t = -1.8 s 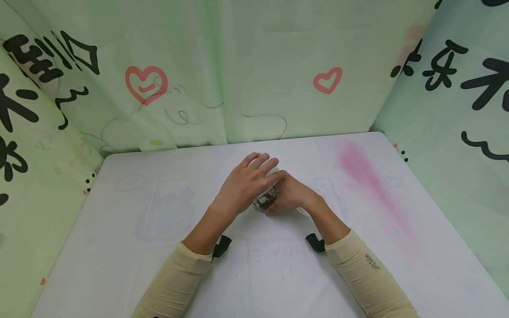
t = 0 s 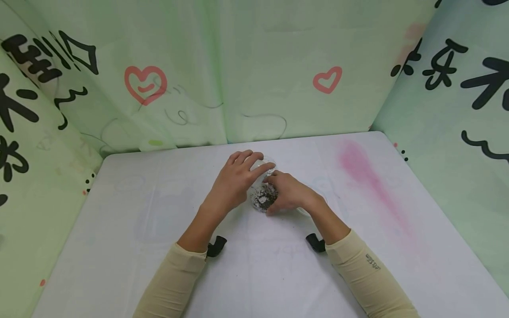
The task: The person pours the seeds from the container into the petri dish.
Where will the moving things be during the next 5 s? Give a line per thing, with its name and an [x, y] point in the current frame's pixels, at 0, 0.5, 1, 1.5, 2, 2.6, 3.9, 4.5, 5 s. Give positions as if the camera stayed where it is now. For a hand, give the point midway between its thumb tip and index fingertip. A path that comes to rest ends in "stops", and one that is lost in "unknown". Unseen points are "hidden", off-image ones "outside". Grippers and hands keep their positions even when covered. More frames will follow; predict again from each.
clear square plastic container: [256, 176] [260, 176] [262, 175] [264, 172] [265, 172] [261, 174] [225, 171] stops
left hand: [264, 172] [270, 174] [275, 175] [277, 176] [279, 177] [276, 174] [231, 167] [229, 169] [239, 163]

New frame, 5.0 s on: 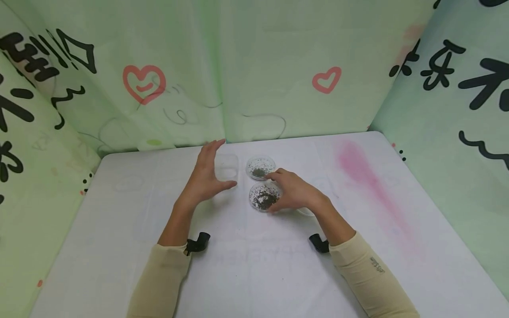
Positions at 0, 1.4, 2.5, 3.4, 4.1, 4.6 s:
clear round petri dish lid: [306, 204] [306, 199] [286, 182] [270, 180] [264, 188] [262, 192]
left hand: [238, 163] [271, 194] [271, 195] [271, 192] stops
right hand: [273, 194] [302, 198] [283, 185] [272, 178] [275, 185] [275, 192]

